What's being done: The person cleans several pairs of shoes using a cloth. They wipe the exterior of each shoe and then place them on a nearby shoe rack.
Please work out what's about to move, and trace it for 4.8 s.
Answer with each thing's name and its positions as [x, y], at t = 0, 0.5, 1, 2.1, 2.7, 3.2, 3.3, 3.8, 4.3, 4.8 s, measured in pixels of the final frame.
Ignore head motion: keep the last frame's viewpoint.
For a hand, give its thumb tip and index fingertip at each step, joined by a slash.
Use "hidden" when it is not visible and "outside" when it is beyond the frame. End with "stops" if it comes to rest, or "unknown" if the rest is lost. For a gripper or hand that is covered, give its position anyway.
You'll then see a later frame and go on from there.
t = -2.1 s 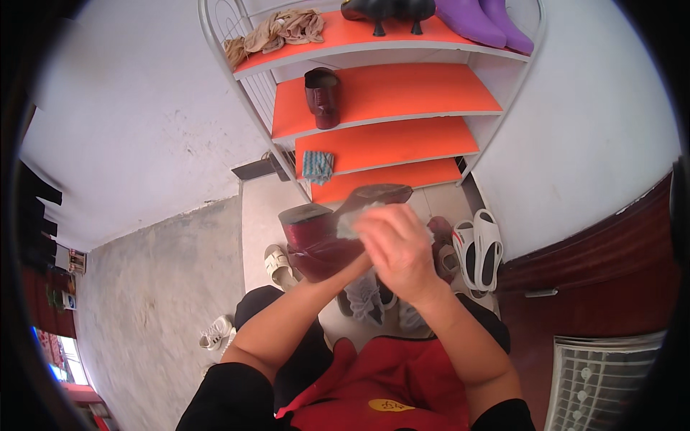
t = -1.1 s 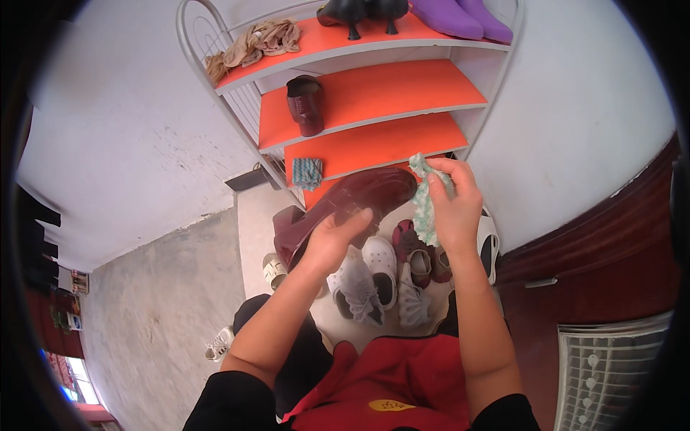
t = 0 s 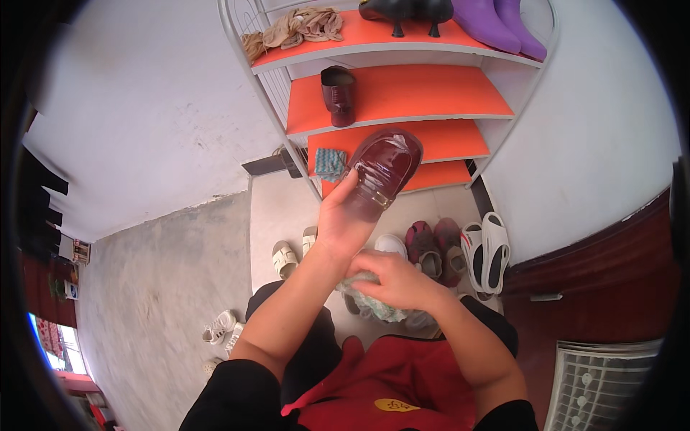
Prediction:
burgundy heeled loafer: [376, 181] [384, 195] [358, 196] [418, 266] [384, 268] [298, 145] [293, 127] [299, 83] [322, 106] [300, 99]
green and white cleaning cloth: [372, 298] [387, 217] [439, 245] [449, 236] [464, 228] [451, 223] [451, 223] [451, 221] [436, 224] [445, 224]
left hand: [347, 170]/[368, 159] [357, 176]/[395, 175] [395, 223]/[391, 223] [396, 303]/[396, 297] [358, 300]/[379, 287] [268, 139]/[293, 121] [268, 123]/[286, 107] [278, 72]/[287, 64] [284, 34]/[303, 18] [345, 84]/[338, 81]
right hand: [361, 282]/[355, 269] [396, 224]/[397, 211] [441, 222]/[438, 207] [445, 194]/[441, 200] [471, 190]/[479, 212] [462, 189]/[469, 210] [462, 189]/[470, 212] [456, 193]/[470, 215] [438, 202]/[452, 218] [450, 194]/[463, 213]

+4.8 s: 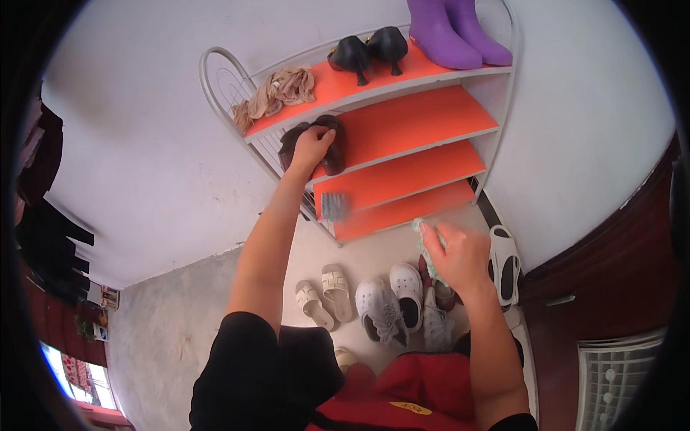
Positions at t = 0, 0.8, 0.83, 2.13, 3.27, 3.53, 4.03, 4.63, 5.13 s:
green and white cleaning cloth: [426, 253] [472, 245] [472, 245] [500, 229] [445, 218] [394, 230] [336, 226] [302, 238] [313, 269]
cream woven slide sandal: [336, 292] [336, 292] [336, 292] [336, 290] [324, 219] [315, 228] [318, 229] [297, 224] [294, 223]
left hand: [331, 134]/[325, 132] [348, 147]/[338, 128] [359, 157]/[352, 138] [324, 290]/[330, 291] [262, 206]/[310, 174] [259, 212]/[301, 182] [262, 214]/[316, 184] [235, 222]/[278, 185] [235, 222]/[276, 186]
right hand: [425, 226]/[443, 240] [473, 211]/[486, 233] [475, 210]/[487, 232] [514, 196]/[499, 187] [464, 185]/[445, 178] [404, 196]/[404, 190] [341, 228]/[332, 219] [317, 244]/[304, 236] [313, 262]/[302, 258]

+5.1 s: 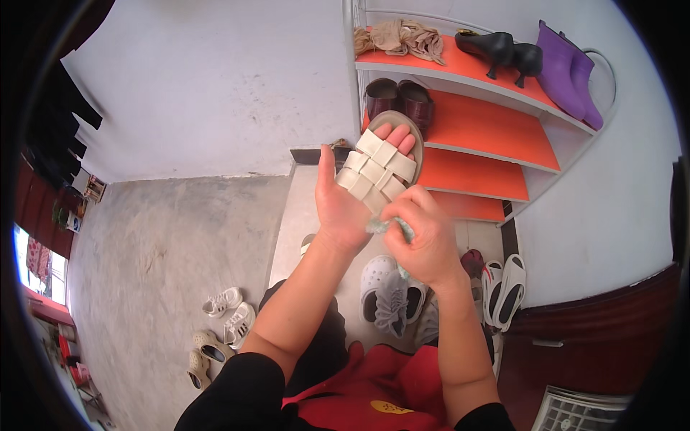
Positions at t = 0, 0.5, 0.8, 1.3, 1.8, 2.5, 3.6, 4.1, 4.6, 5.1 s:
green and white cleaning cloth: [397, 231] [422, 209] [435, 220] [435, 255] [427, 251] [457, 220] [426, 236] [439, 197] [406, 216] [469, 221]
cream woven slide sandal: [376, 172] [391, 183] [403, 192] [405, 190] [407, 188] [400, 200] [376, 211] [382, 230] [379, 230] [399, 212]
left hand: [324, 142]/[388, 125] [349, 146]/[416, 138] [370, 152]/[434, 152] unknown
right hand: [397, 223]/[392, 214] [432, 199]/[434, 183] [438, 204]/[441, 192] [431, 220]/[431, 209] [428, 222]/[428, 211] [466, 196]/[471, 187] [423, 228]/[421, 218] [448, 209]/[451, 201] [421, 226]/[418, 218] [476, 198]/[481, 188]

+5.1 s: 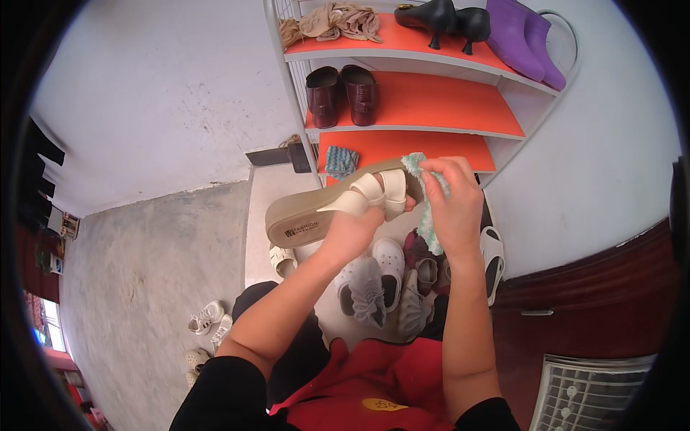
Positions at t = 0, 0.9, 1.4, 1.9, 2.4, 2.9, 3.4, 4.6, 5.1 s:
green and white cleaning cloth: [425, 203] [402, 235] [371, 307] [399, 274] [433, 275] [435, 237] [381, 203] [453, 265] [453, 262]
cream woven slide sandal: [347, 204] [352, 188] [332, 172] [398, 171] [408, 185] [378, 168] [359, 150] [459, 158] [450, 157]
left hand: [378, 216]/[400, 185] [338, 180]/[347, 144] [318, 161]/[318, 125] [390, 174]/[404, 163] [398, 195]/[390, 195] [374, 178]/[367, 177] [360, 168]/[350, 166] [456, 205]/[442, 205] [444, 193]/[438, 195]
right hand: [429, 177]/[432, 165] [392, 208]/[395, 198] [339, 273]/[351, 262] [389, 223]/[395, 218] [411, 227]/[407, 214] [443, 195]/[447, 192] [393, 227]/[388, 216] [468, 211]/[454, 218] [467, 210]/[461, 213]

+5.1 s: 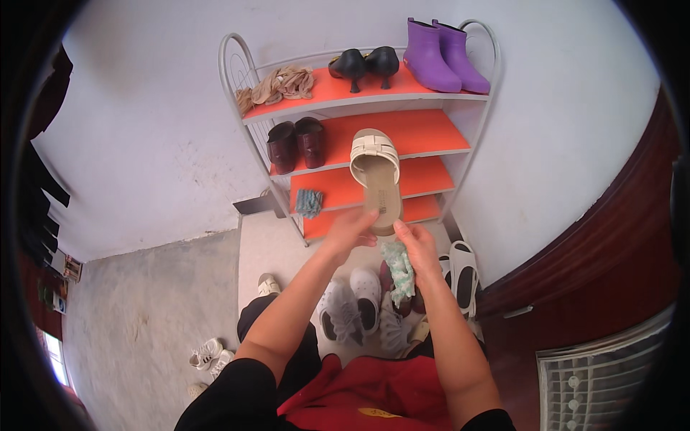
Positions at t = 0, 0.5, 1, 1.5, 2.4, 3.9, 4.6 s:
green and white cleaning cloth: [399, 269] [470, 247] [490, 250] [480, 249] [440, 238] [373, 222] [348, 218]
cream woven slide sandal: [376, 179] [426, 215] [440, 177] [438, 171] stops
cream woven slide sandal: [268, 287] [268, 287] [268, 287] [268, 287] [273, 297] [306, 198] [296, 204]
left hand: [375, 211]/[379, 215] [412, 233]/[409, 242] [438, 183]/[438, 189] [420, 187]/[423, 188] [273, 297]/[275, 300] [269, 181]/[315, 169] [271, 184]/[316, 174]
right hand: [400, 221]/[401, 226] [501, 204]/[494, 204] [517, 212]/[507, 217] [504, 211]/[489, 217] [443, 200]/[436, 197] [379, 196]/[381, 185] [354, 208]/[352, 194]

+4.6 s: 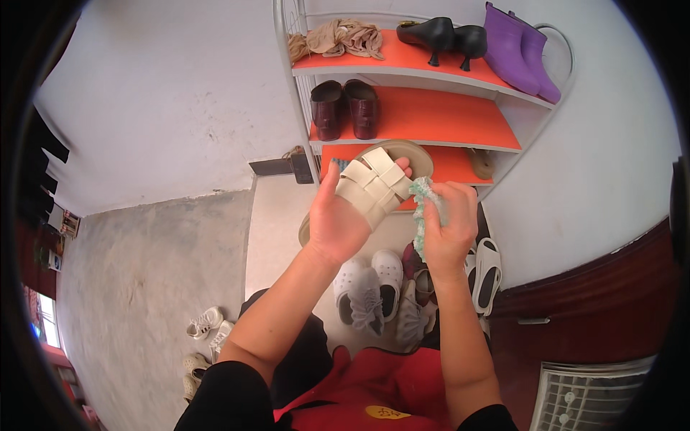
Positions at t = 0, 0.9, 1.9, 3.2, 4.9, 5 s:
green and white cleaning cloth: [422, 213] [385, 235] [423, 223] [437, 200] [473, 239] [472, 240]
cream woven slide sandal: [370, 191] [383, 193] [411, 211] [510, 218] [456, 219] [455, 220]
left hand: [333, 158]/[389, 154] [343, 163]/[402, 161] [399, 223]/[402, 192] [405, 239]/[412, 216] [392, 218]/[385, 197] [393, 221]/[386, 201]
right hand: [427, 203]/[434, 187] [386, 226]/[389, 213] [426, 207]/[433, 192] [444, 203]/[443, 188] [479, 189]/[481, 197] [479, 189]/[480, 196]

